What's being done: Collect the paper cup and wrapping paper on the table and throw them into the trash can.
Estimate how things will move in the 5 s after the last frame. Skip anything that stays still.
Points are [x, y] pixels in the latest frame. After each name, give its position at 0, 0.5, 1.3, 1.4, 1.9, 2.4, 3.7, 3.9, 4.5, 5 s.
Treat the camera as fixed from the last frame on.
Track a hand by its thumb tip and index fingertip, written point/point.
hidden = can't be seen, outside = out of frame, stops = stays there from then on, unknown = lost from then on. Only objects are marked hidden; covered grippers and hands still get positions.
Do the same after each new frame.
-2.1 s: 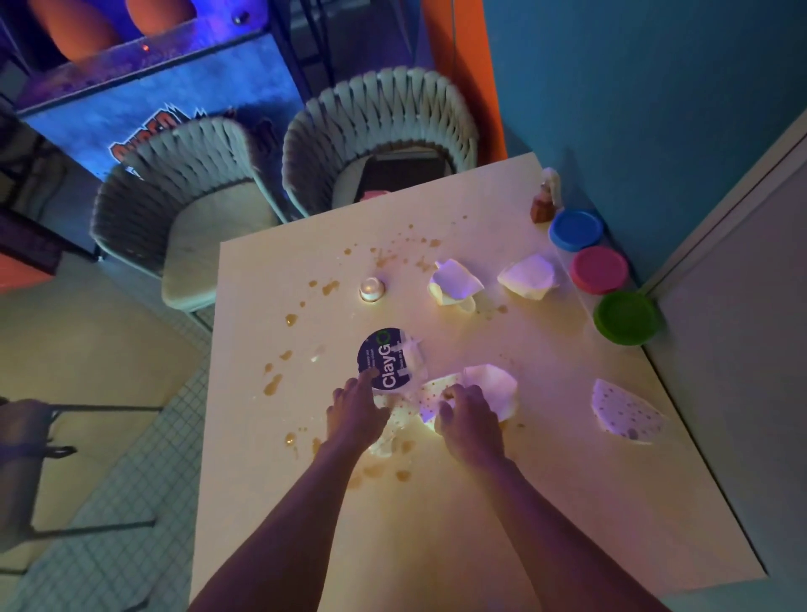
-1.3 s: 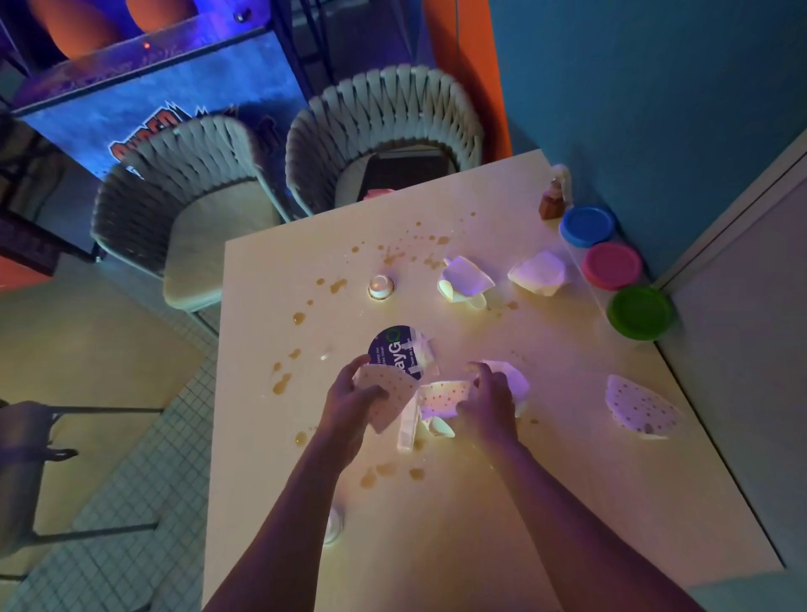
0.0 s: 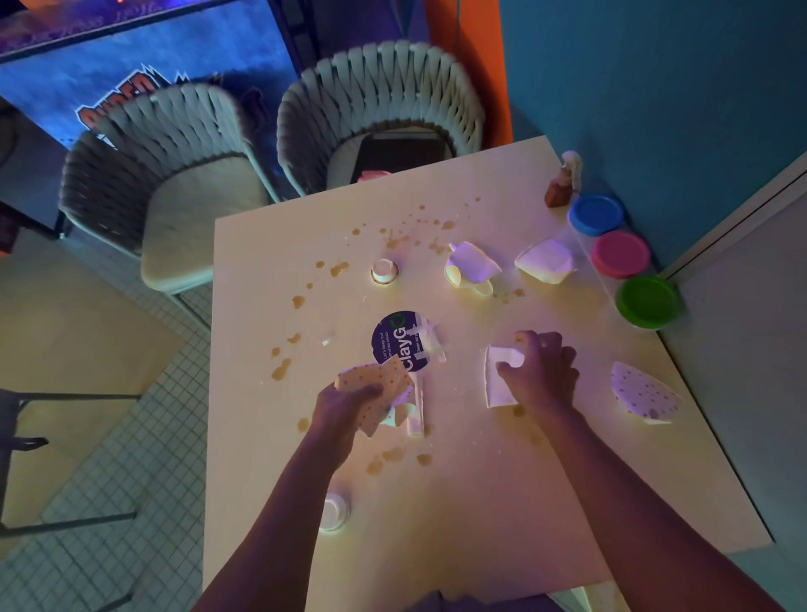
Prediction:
polka-dot wrapping paper: [378, 387] [396, 387] [543, 384] [551, 383] [574, 384] [571, 386] outside outside outside outside
polka-dot wrapper with spoon: [398, 408] [414, 411] [552, 414] [559, 413] [587, 415] [583, 415] outside outside hidden hidden
white folded wrapping paper: [503, 376] [498, 382] [632, 400] [635, 401] [619, 416] [610, 420] outside outside outside outside
polka-dot wrapping paper: [644, 392] [644, 392] [659, 386] [659, 386] [624, 387] [622, 389] outside outside outside outside
left hand: [382, 393]/[377, 381] [400, 390]/[394, 378] [543, 391]/[549, 369] [551, 391]/[556, 369] [582, 393]/[580, 378] [574, 392]/[573, 376] outside outside outside outside
right hand: [503, 367]/[517, 344] [505, 382]/[508, 354] [665, 383]/[683, 388] [675, 384]/[695, 394] [648, 391]/[665, 402] [635, 389]/[652, 386] outside outside outside outside

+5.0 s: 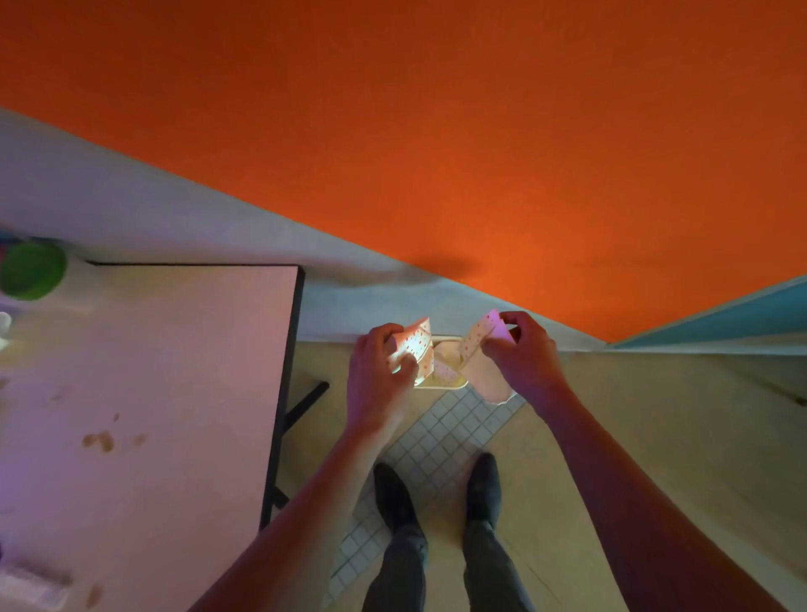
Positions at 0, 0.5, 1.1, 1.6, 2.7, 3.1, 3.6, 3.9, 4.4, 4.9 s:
polka-dot wrapping paper: [414, 347] [412, 364] [411, 355] [419, 360] [388, 390] hidden hidden hidden hidden hidden
white folded wrapping paper: [490, 380] [459, 385] [432, 379] [434, 379] hidden hidden hidden hidden hidden hidden
polka-dot wrapping paper: [480, 336] [452, 356] [426, 361] [430, 359] [416, 391] hidden hidden hidden hidden hidden
left hand: [407, 358]/[403, 331] [405, 371]/[400, 351] [408, 368]/[408, 349] [422, 375]/[418, 349] [402, 396]/[376, 350] [246, 501]/[206, 454] outside outside outside outside
right hand: [489, 341]/[493, 319] [454, 360]/[456, 346] [431, 357]/[436, 345] [431, 360]/[439, 347] [429, 382]/[426, 352] [346, 453]/[333, 418] [134, 529]/[118, 502] [39, 603]/[30, 576] outside/[18, 593] outside/[26, 564]

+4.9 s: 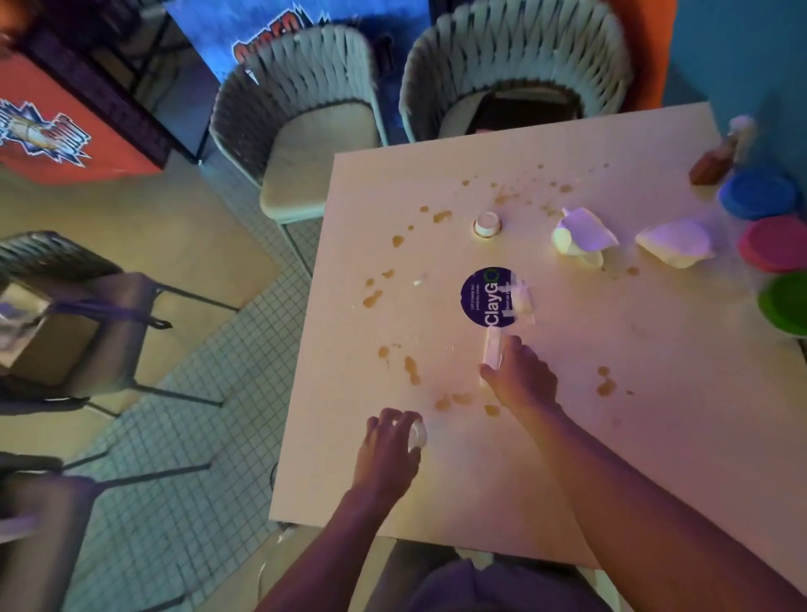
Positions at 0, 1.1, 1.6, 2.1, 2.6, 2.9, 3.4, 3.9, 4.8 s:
small white paper cup: [487, 223] [487, 223] [495, 229] [492, 237] [493, 250] [494, 252] [500, 245] hidden hidden
crumpled white wrapping paper: [583, 232] [583, 232] [575, 227] [577, 210] [581, 190] [578, 187] [560, 192] [620, 170] [653, 276]
white plastic spoon: [590, 259] [590, 259] [590, 259] [590, 259] [590, 259] [590, 259] [590, 259] [590, 259] [604, 224]
long narrow white paper packet: [493, 348] [583, 301] [572, 234] [559, 229] [575, 243] [589, 199] [559, 198] [590, 211] [653, 236]
left hand: [416, 445]/[419, 412] [493, 227]/[494, 225] [502, 232]/[490, 218] [494, 232]/[488, 216] [499, 251]/[487, 231] [500, 252]/[498, 231] [508, 243]/[503, 227] [533, 228]/[524, 226] [578, 219]/[582, 214]
right hand: [484, 365]/[509, 351] [579, 293]/[580, 310] [548, 252]/[592, 232] [571, 243]/[578, 218] [592, 245]/[594, 234] [580, 200]/[603, 187] [551, 213]/[567, 183] [624, 182]/[630, 147] [657, 258]/[670, 219]

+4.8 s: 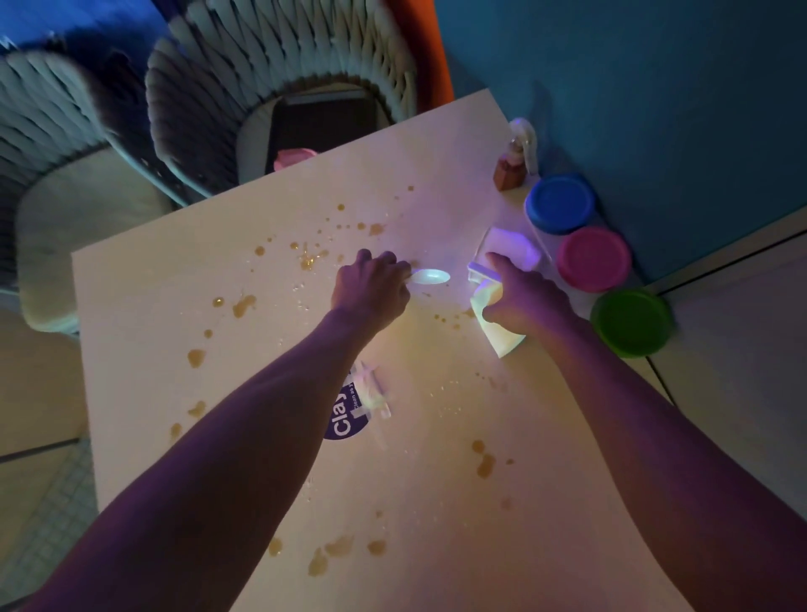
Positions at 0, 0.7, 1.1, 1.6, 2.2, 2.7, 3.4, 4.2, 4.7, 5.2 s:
crumpled white wrapping paper: [497, 319] [486, 291] [484, 294] [478, 303] [481, 322] [519, 469] outside outside outside [609, 589]
folded white paper wrapper: [511, 249] [483, 246] [467, 245] [469, 257] [499, 339] hidden hidden hidden hidden hidden
white plastic spoon: [429, 276] [432, 270] [430, 278] [417, 294] [425, 367] [486, 602] outside outside outside outside
long narrow white paper packet: [483, 273] [466, 244] [451, 255] [454, 253] [493, 267] [556, 418] outside outside outside [641, 589]
left hand: [400, 278]/[404, 266] [408, 283]/[409, 271] [408, 292]/[409, 284] [399, 306]/[399, 298] [404, 349]/[400, 354] [439, 466]/[430, 471] outside outside outside [605, 567]/[600, 555]
right hand: [493, 305]/[492, 252] [490, 265]/[490, 252] [478, 269]/[475, 256] [463, 277]/[465, 247] [483, 297]/[492, 290] [537, 458]/[543, 442] outside outside outside [622, 589]/[623, 588]

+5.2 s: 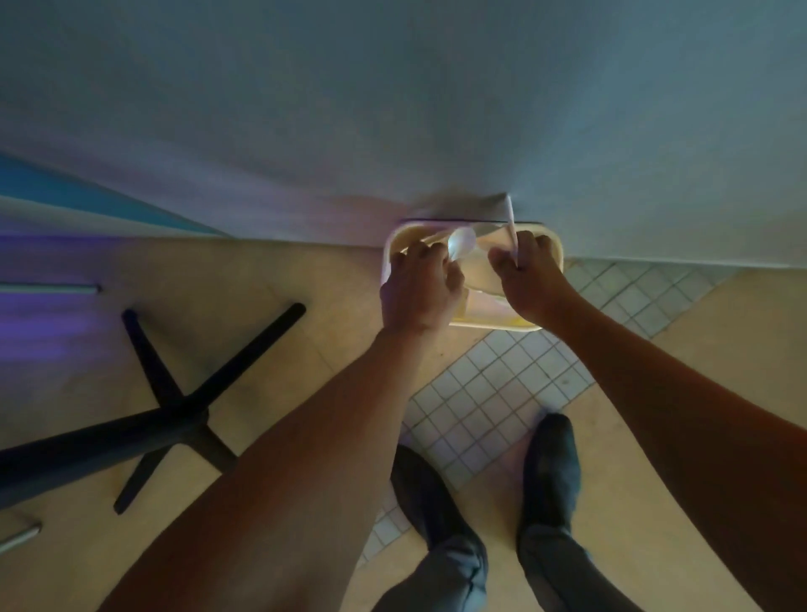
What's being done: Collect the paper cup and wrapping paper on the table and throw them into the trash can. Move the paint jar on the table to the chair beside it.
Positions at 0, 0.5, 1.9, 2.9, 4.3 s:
crumpled white wrapping paper: [489, 275] [478, 291] [475, 283] stops
white plastic spoon: [460, 244] [484, 256] hidden hidden hidden
long narrow white paper packet: [511, 225] [484, 237] hidden hidden hidden
left hand: [453, 263]/[444, 262] [452, 280]/[449, 260] unknown

